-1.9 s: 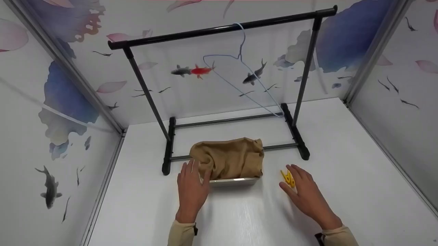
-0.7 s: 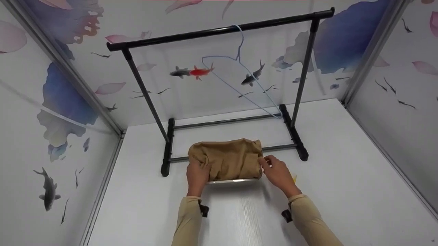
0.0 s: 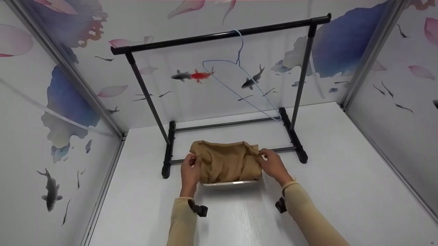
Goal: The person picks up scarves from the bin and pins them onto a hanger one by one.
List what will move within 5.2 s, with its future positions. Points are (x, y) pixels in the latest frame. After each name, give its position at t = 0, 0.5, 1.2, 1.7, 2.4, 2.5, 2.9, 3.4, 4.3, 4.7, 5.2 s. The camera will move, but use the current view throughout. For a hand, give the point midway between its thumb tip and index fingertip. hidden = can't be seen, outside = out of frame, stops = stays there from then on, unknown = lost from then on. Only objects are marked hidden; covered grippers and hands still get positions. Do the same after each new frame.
tan fringed scarf: (227, 162) (227, 167) (228, 179) (228, 189) (229, 182) (229, 182) (228, 181) (227, 187) (230, 184) (223, 174) (225, 165)
blue wire hanger: (239, 81) (239, 81) (239, 81) (239, 81) (239, 81) (239, 81) (239, 81) (239, 81) (234, 76) (223, 107) (204, 152)
left hand: (203, 158) (191, 172) (206, 186) (203, 214) (205, 199) (214, 200) (227, 198) (219, 189) (218, 180) (214, 157) (219, 141)
right hand: (258, 156) (270, 165) (265, 187) (261, 204) (253, 201) (252, 202) (241, 200) (270, 109) (262, 101) (262, 130) (258, 164)

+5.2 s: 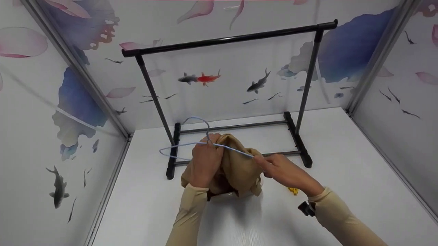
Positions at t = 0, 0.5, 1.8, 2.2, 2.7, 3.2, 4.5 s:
tan fringed scarf: (231, 167) (233, 169) (230, 170) (233, 180) (231, 181) (219, 179) (234, 180)
blue wire hanger: (210, 153) (221, 143) (210, 169) (220, 157) (222, 158) (221, 154) (219, 158)
left hand: (225, 143) (229, 151) (230, 145) (229, 156) (226, 175) (252, 177) (239, 155)
right hand: (263, 167) (269, 162) (262, 182) (271, 174) (273, 172) (271, 173) (279, 180)

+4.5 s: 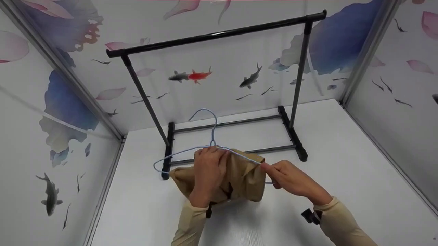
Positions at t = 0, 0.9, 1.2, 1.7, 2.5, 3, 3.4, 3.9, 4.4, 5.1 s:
tan fringed scarf: (229, 178) (229, 184) (231, 183) (231, 183) (221, 183) (226, 184) (228, 182) (229, 182) (228, 183) (228, 186)
blue wire hanger: (212, 157) (217, 146) (214, 147) (225, 143) (217, 143) (218, 140) (222, 136) (227, 136) (229, 137) (221, 142)
left hand: (233, 153) (235, 169) (237, 160) (200, 167) (254, 170) (250, 168) (191, 161) (185, 159) (175, 159) (232, 171)
right hand: (273, 176) (278, 167) (278, 166) (287, 162) (281, 162) (281, 159) (285, 157) (289, 159) (293, 159) (286, 162)

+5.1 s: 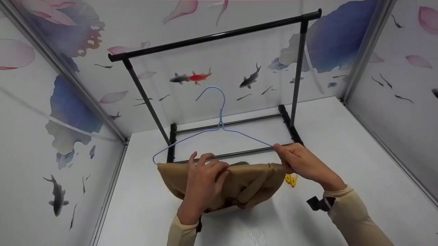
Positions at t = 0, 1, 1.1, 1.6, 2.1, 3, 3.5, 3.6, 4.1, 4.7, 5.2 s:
tan fringed scarf: (229, 184) (232, 182) (232, 182) (218, 184) (215, 182) (228, 180) (231, 181) (231, 180) (226, 176) (226, 174) (224, 173)
blue wire hanger: (221, 141) (227, 139) (228, 139) (211, 139) (206, 138) (216, 136) (229, 135) (229, 135) (219, 131) (218, 129) (216, 128)
yellow clothespin: (288, 179) (288, 179) (288, 179) (288, 179) (288, 179) (288, 179) (288, 179) (288, 179) (288, 179) (283, 185) (279, 190)
left hand: (232, 169) (204, 167) (201, 167) (254, 167) (272, 165) (218, 159) (185, 146) (186, 148) (174, 149) stops
right hand: (286, 159) (280, 166) (280, 164) (276, 154) (270, 154) (283, 151) (292, 147) (292, 146) (287, 148) (285, 174) (279, 190)

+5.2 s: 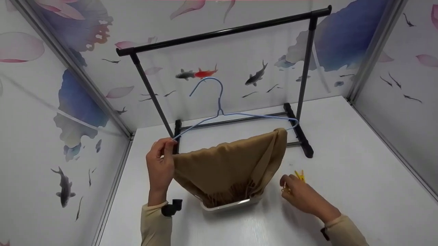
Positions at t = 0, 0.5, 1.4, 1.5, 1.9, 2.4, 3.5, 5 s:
tan fringed scarf: (229, 169) (234, 167) (234, 157) (234, 157) (246, 155) (247, 154) (237, 159) (237, 162)
blue wire hanger: (222, 124) (229, 123) (242, 118) (242, 117) (243, 116) (243, 115) (234, 120) (238, 126)
yellow clothespin: (284, 187) (271, 179) (237, 156) (227, 155) (199, 149) (190, 152) (182, 153) (182, 154)
yellow clothespin: (300, 176) (300, 176) (300, 176) (300, 176) (300, 176) (300, 176) hidden (304, 141)
pale plastic bin: (232, 189) (230, 185) (235, 173) stops
left hand: (178, 143) (185, 142) (192, 139) (193, 140) (193, 140) (193, 140) (185, 143) (184, 145)
right hand: (283, 188) (253, 200) (236, 159) (228, 153) (205, 145) (195, 146) (267, 168) (311, 142)

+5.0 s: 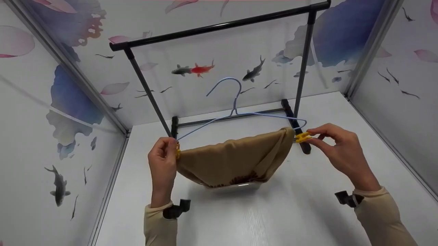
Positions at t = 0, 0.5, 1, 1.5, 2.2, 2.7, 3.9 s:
tan fringed scarf: (234, 159) (235, 160) (235, 162) (233, 159) (235, 161) (233, 145) (224, 110)
blue wire hanger: (235, 123) (238, 123) (242, 125) (236, 122) (235, 120) (232, 92) (224, 54)
yellow clothespin: (178, 152) (179, 151) (181, 150) (179, 150) (180, 146) (179, 113) (178, 73)
yellow clothespin: (302, 137) (291, 133) (290, 134) (287, 127) (291, 131) (286, 109) (269, 71)
left hand: (180, 142) (182, 142) (184, 142) (183, 140) (183, 135) (171, 125) (169, 123)
right hand: (309, 139) (299, 133) (295, 134) (299, 125) (288, 122) (287, 96) (271, 61)

